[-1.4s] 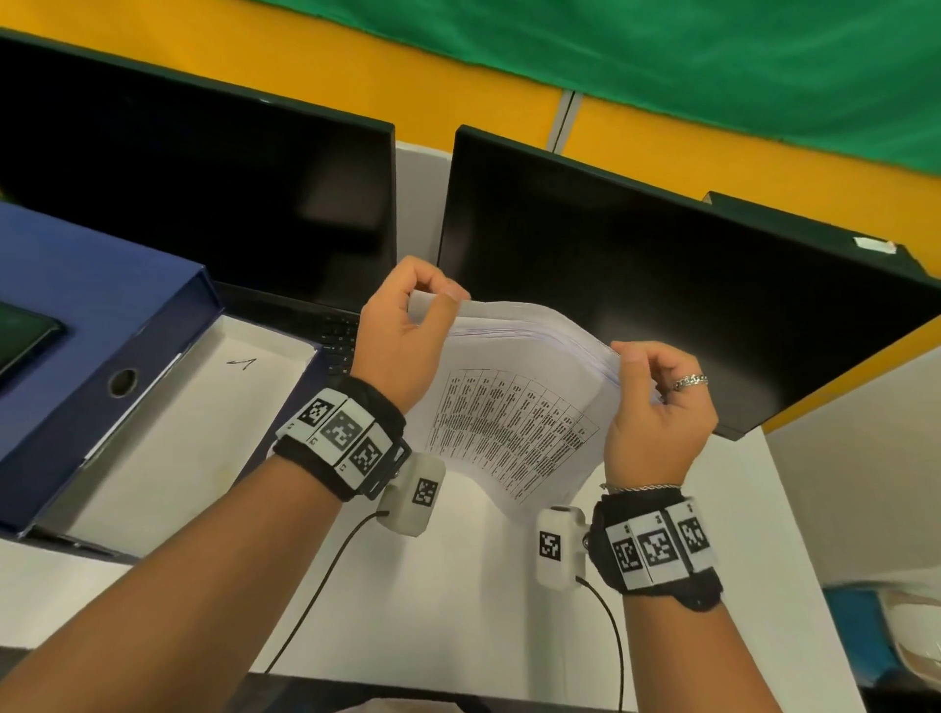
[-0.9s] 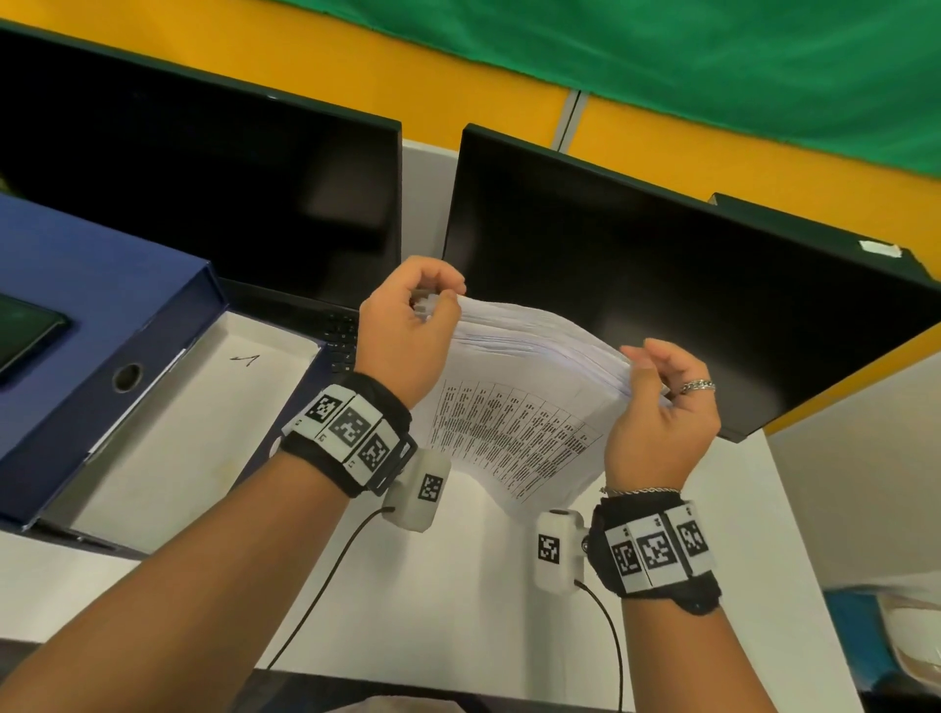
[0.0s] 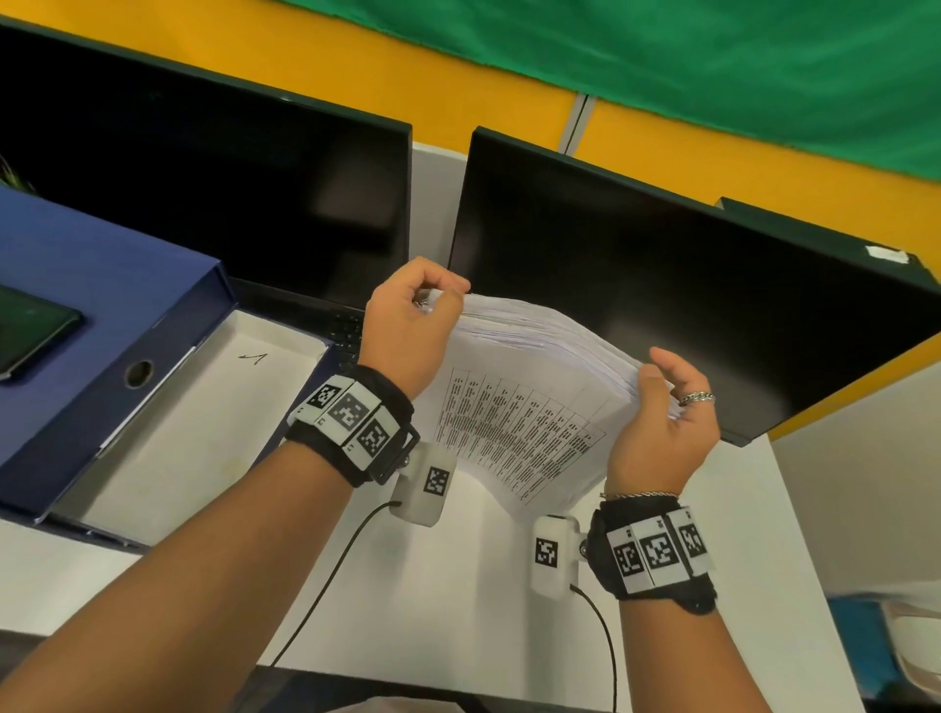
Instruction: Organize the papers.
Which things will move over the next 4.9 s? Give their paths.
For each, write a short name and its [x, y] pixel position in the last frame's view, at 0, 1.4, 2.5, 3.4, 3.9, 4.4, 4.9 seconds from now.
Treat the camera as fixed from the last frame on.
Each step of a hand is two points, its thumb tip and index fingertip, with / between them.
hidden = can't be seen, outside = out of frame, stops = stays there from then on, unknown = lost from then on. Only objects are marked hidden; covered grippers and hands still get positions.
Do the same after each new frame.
stack of printed white papers: [523, 400] [534, 406] [536, 410] [531, 400] [537, 401] [555, 394] [580, 311]
left hand: [452, 286]/[460, 290] [502, 338]/[469, 277] [484, 366]/[456, 330] [456, 299]/[457, 281] [459, 283]/[466, 269] [552, 347]/[550, 244] [464, 291]/[456, 267]
right hand: [652, 363]/[653, 350] [615, 371]/[665, 345] [602, 392]/[651, 369] [669, 361]/[668, 350] [621, 380]/[688, 350] [598, 372]/[604, 364] [603, 396]/[647, 431]

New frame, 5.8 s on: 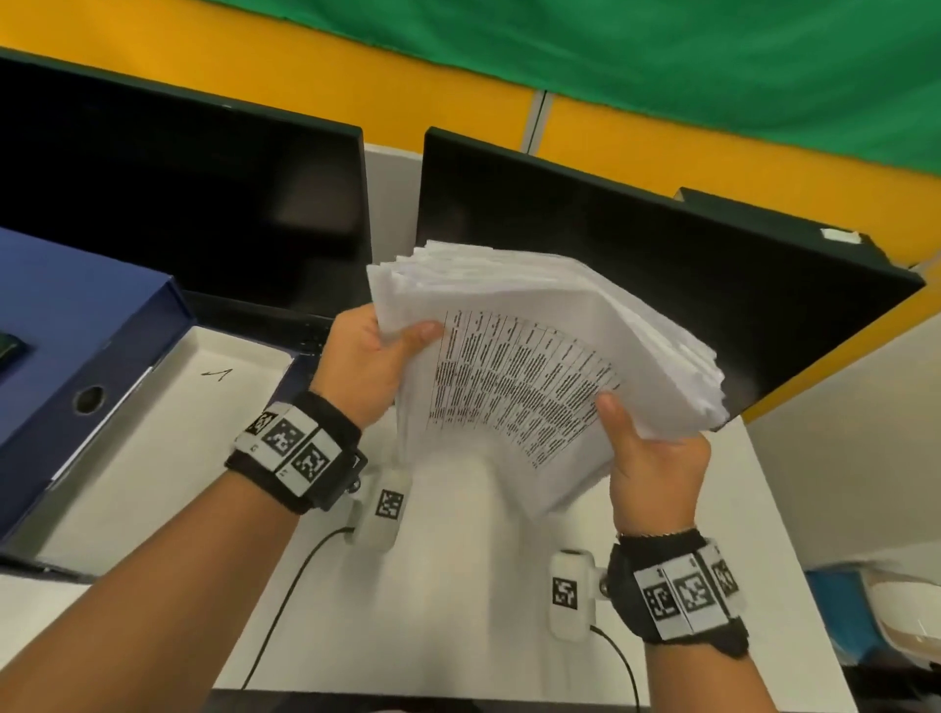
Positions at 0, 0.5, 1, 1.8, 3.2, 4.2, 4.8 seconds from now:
stack of printed white papers: [537, 368] [511, 409] [511, 404] [517, 416] [524, 411] [515, 402] [504, 396]
left hand: [432, 328]/[435, 301] [390, 305]/[428, 300] [420, 310]/[422, 265] [475, 375]/[468, 322] [463, 310]/[448, 257] [436, 333]/[443, 320] [406, 282]/[450, 305]
right hand: [596, 405]/[624, 386] [577, 423]/[616, 384] [597, 410]/[628, 378] [653, 398]/[648, 398] [596, 399]/[670, 370] [588, 404]/[622, 376] [563, 416]/[597, 378]

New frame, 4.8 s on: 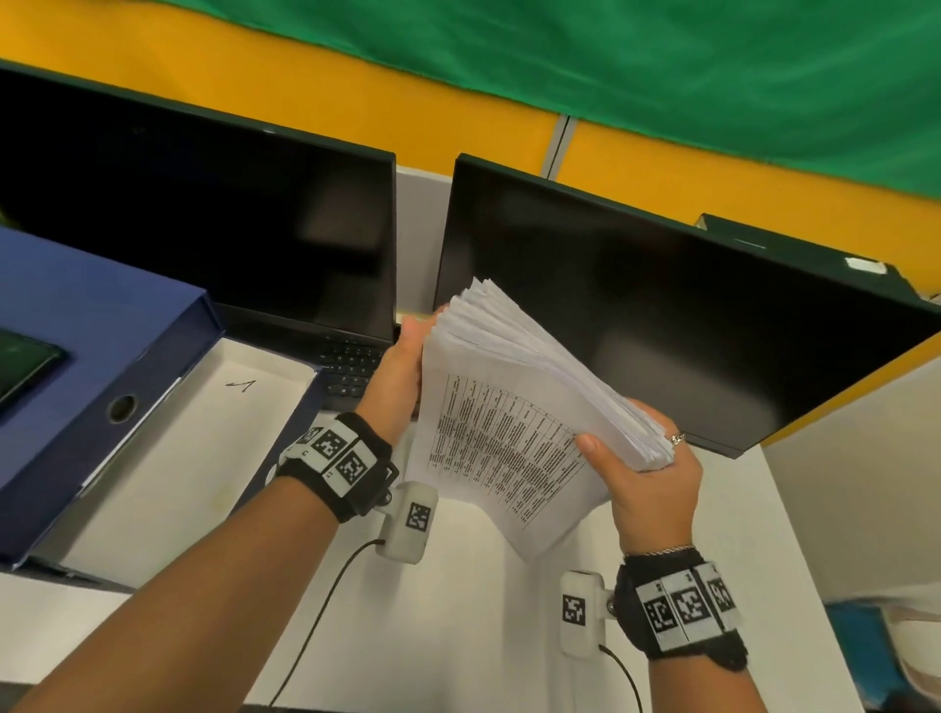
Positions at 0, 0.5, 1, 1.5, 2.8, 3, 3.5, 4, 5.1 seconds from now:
stack of printed white papers: [526, 419] [543, 425] [540, 435] [542, 441] [531, 418] [523, 401] [494, 515] [532, 424] [516, 462]
left hand: [434, 304]/[474, 326] [470, 356]/[474, 332] [418, 310]/[483, 317] [479, 394]/[482, 365] [517, 386]/[516, 310] [480, 362]/[470, 352] [417, 465]/[386, 457] [421, 408]/[419, 385] [427, 392]/[429, 390]
right hand: [585, 441]/[619, 404] [614, 431]/[634, 420] [594, 461]/[636, 414] [608, 426]/[629, 410] [558, 380]/[569, 373] [574, 387]/[658, 349] [577, 521]/[598, 524] [615, 485]/[646, 470] [641, 475]/[646, 462]

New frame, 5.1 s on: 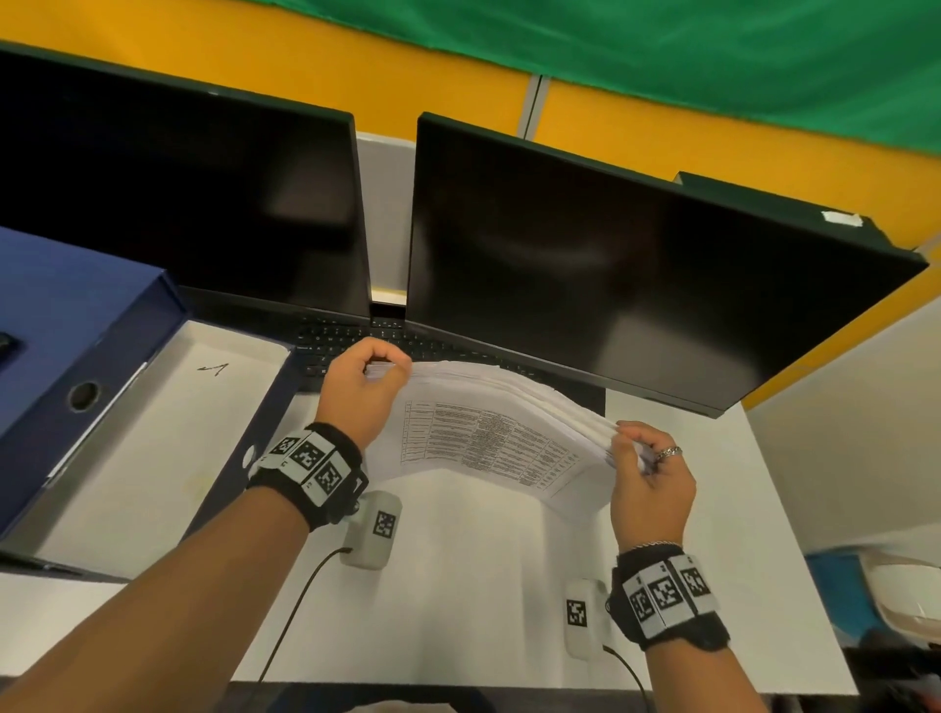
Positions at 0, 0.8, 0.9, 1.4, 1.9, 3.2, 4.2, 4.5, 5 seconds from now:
stack of printed white papers: [497, 431] [496, 440] [498, 439] [564, 395] [525, 412] [541, 401] [551, 390] [529, 397] [534, 386]
left hand: [404, 366]/[405, 363] [448, 419]/[458, 376] [481, 428]/[485, 382] [476, 391]/[478, 365] [434, 357]/[430, 324] [450, 275]/[451, 253] [467, 322]/[470, 296] [434, 307]/[446, 277] [453, 295]/[431, 249]
right hand: [622, 437]/[627, 424] [582, 452]/[587, 432] [585, 448]/[588, 434] [597, 404]/[624, 378] [565, 443]/[597, 408] [647, 387]/[691, 365] [616, 400]/[646, 377] [587, 411]/[625, 384] [590, 406]/[633, 377]

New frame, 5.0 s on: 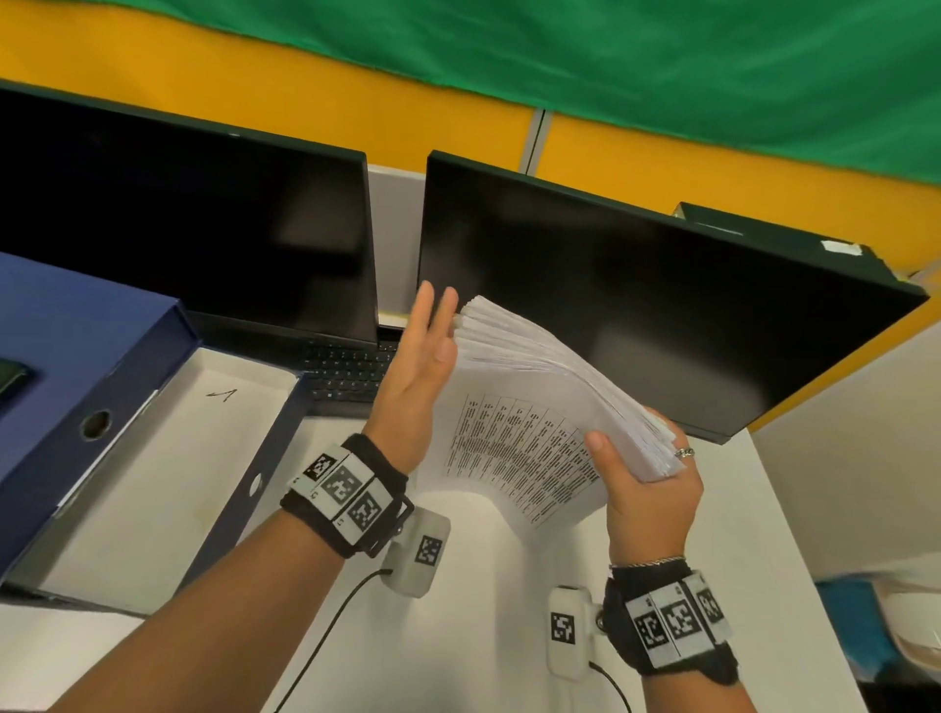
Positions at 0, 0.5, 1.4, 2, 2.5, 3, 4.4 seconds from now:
stack of printed white papers: [541, 418] [545, 432] [547, 427] [534, 425] [538, 430] [533, 412] [526, 464]
left hand: [461, 328]/[440, 282] [482, 373]/[480, 338] [497, 387]/[487, 344] [448, 351]/[457, 342] [470, 356]/[457, 315] [533, 370]/[530, 333] [429, 431]/[417, 400]
right hand: [597, 438]/[639, 409] [612, 416]/[633, 406] [629, 414]/[678, 376] [595, 427]/[620, 405] [582, 429]/[613, 402] [574, 375]/[577, 375] [620, 493]/[659, 473]

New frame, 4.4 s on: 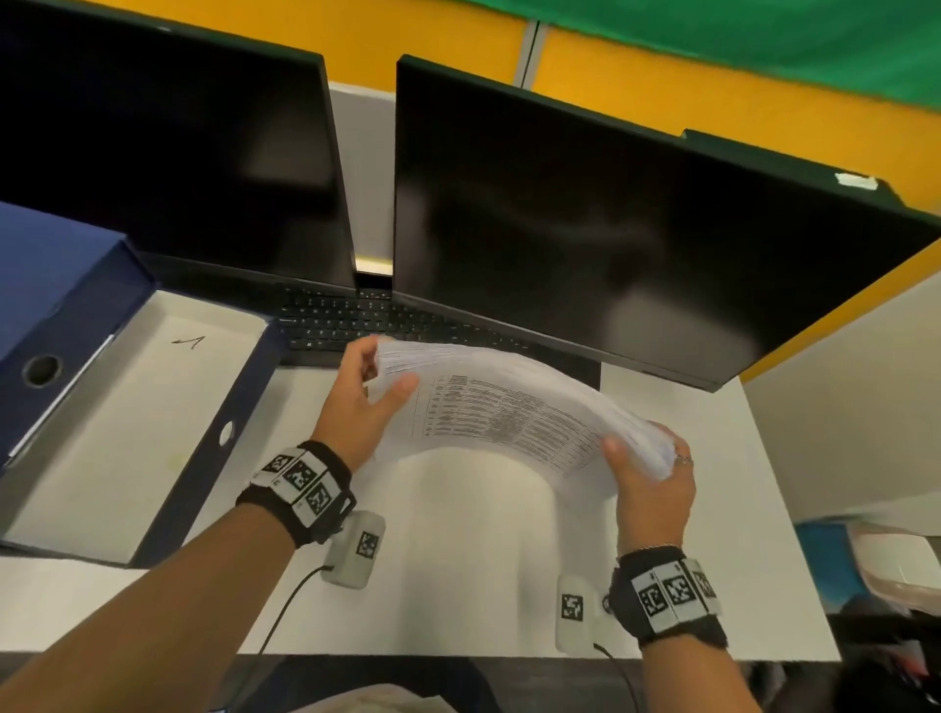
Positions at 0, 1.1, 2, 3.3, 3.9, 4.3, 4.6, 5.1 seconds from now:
stack of printed white papers: [510, 412] [511, 413] [505, 406] [497, 400] [481, 470] [481, 470] [511, 402] [492, 414]
left hand: [408, 378]/[395, 346] [407, 337]/[407, 338] [421, 359]/[421, 341] [396, 412]/[371, 365] [387, 424]/[365, 411] [380, 446]/[363, 428] [383, 399]/[384, 381] [384, 423]/[380, 379]
right hand: [606, 440]/[647, 420] [649, 424]/[652, 418] [609, 433]/[650, 407] [572, 448]/[605, 428] [569, 472]/[600, 462] [570, 504]/[581, 494] [598, 464]/[612, 450] [577, 472]/[593, 458]

